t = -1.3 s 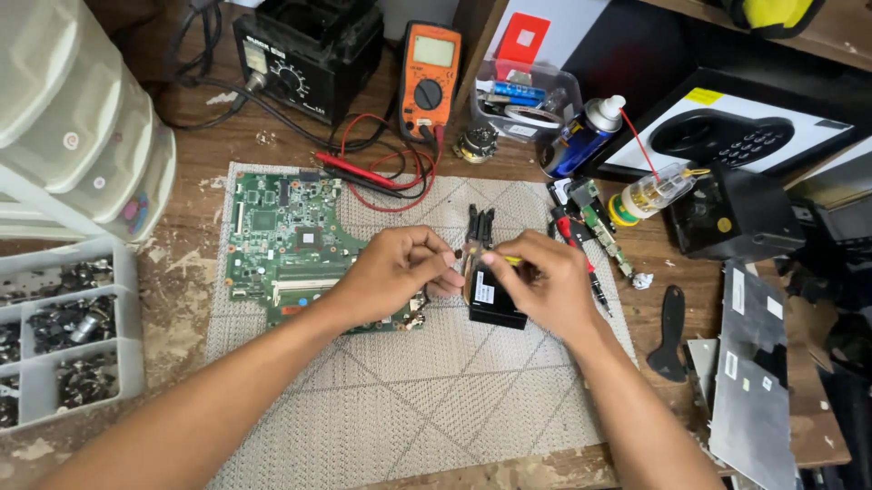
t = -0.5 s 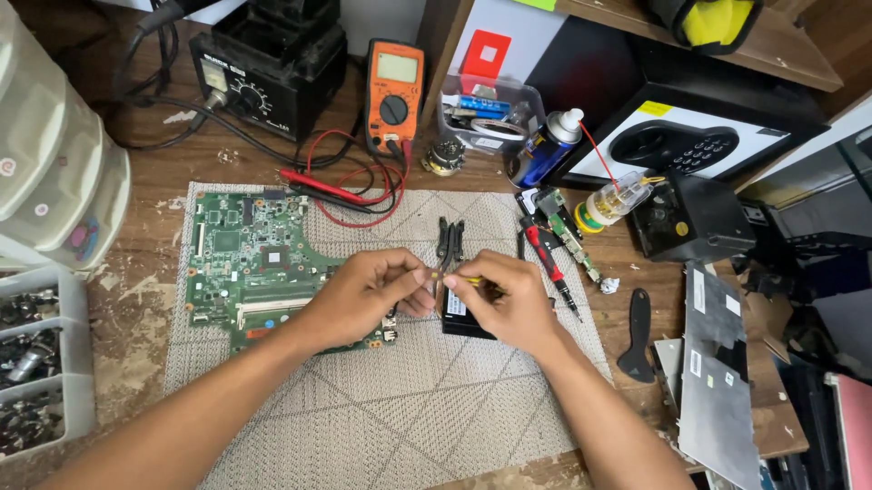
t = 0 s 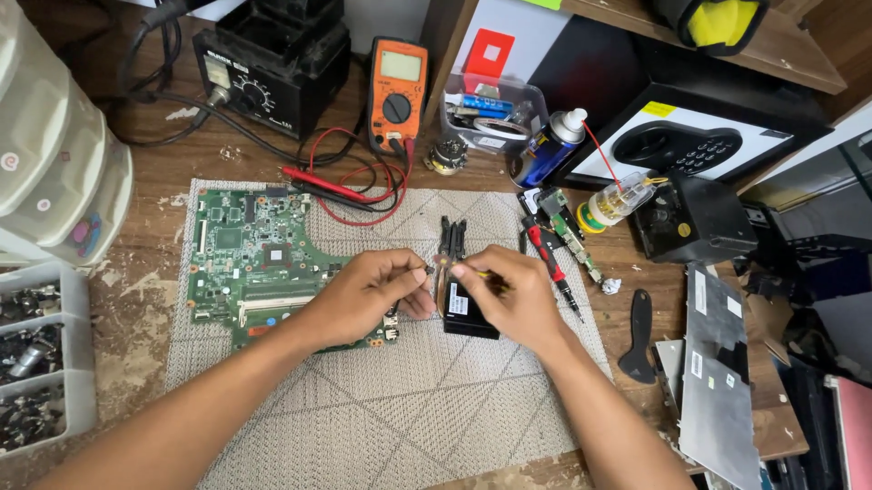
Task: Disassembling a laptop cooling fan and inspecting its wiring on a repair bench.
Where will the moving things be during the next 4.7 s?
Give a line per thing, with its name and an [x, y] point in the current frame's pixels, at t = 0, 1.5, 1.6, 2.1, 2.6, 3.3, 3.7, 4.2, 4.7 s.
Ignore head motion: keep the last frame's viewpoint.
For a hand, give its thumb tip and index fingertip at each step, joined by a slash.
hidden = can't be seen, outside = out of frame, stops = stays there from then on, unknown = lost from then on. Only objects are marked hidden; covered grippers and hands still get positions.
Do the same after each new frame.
small yellow-and-black handled brush: [471, 271] [466, 284] [463, 270] [477, 265] [465, 276] [463, 277] [477, 262] [472, 277] [467, 290]
left hand: [420, 277]/[434, 294] [422, 277]/[436, 295] [423, 277]/[436, 295] [425, 281]/[437, 299] [420, 285]/[442, 281] [419, 291]/[442, 280] [420, 290]/[443, 282] [428, 289]/[439, 285] [431, 302]/[438, 293]
right hand: [457, 266]/[455, 277] [457, 279]/[453, 289] [460, 270]/[459, 280] [465, 263]/[470, 274] [450, 272]/[455, 281] [450, 272]/[455, 281] [468, 256]/[472, 266] [452, 277]/[453, 266] [446, 281]/[435, 283]

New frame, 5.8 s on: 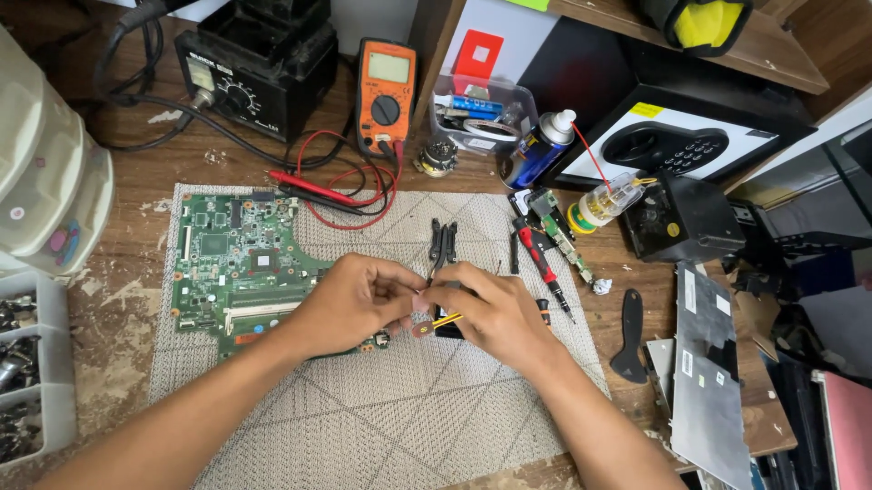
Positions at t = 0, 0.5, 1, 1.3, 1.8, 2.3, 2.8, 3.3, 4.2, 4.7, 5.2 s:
small yellow-and-black handled brush: [444, 320] [452, 319] [472, 294] [456, 286] [466, 264] [462, 265] [452, 287] [451, 283] [443, 264] [452, 256] [435, 270]
tiny green circuit piece: [421, 294] [426, 288] [424, 289] [425, 286] [423, 278] [420, 281] [416, 283] [416, 277] [411, 262] stops
left hand: [413, 309]/[430, 298] [413, 302]/[429, 293] [409, 300]/[425, 294] [416, 298]/[429, 295] [414, 293]/[424, 299] [409, 289]/[423, 298] [405, 286]/[421, 294] [402, 283]/[419, 296] [406, 268]/[423, 280] [400, 264]/[419, 261] [399, 268]/[418, 264]
right hand: [443, 297]/[431, 305] [448, 300]/[442, 312] [454, 294]/[439, 271] [448, 274]/[435, 281] [458, 258]/[444, 256] [449, 268]/[440, 262] [435, 282]/[428, 280] [429, 279]/[426, 281] [439, 263]/[431, 261] [453, 255]/[436, 242] [428, 273]/[425, 264]

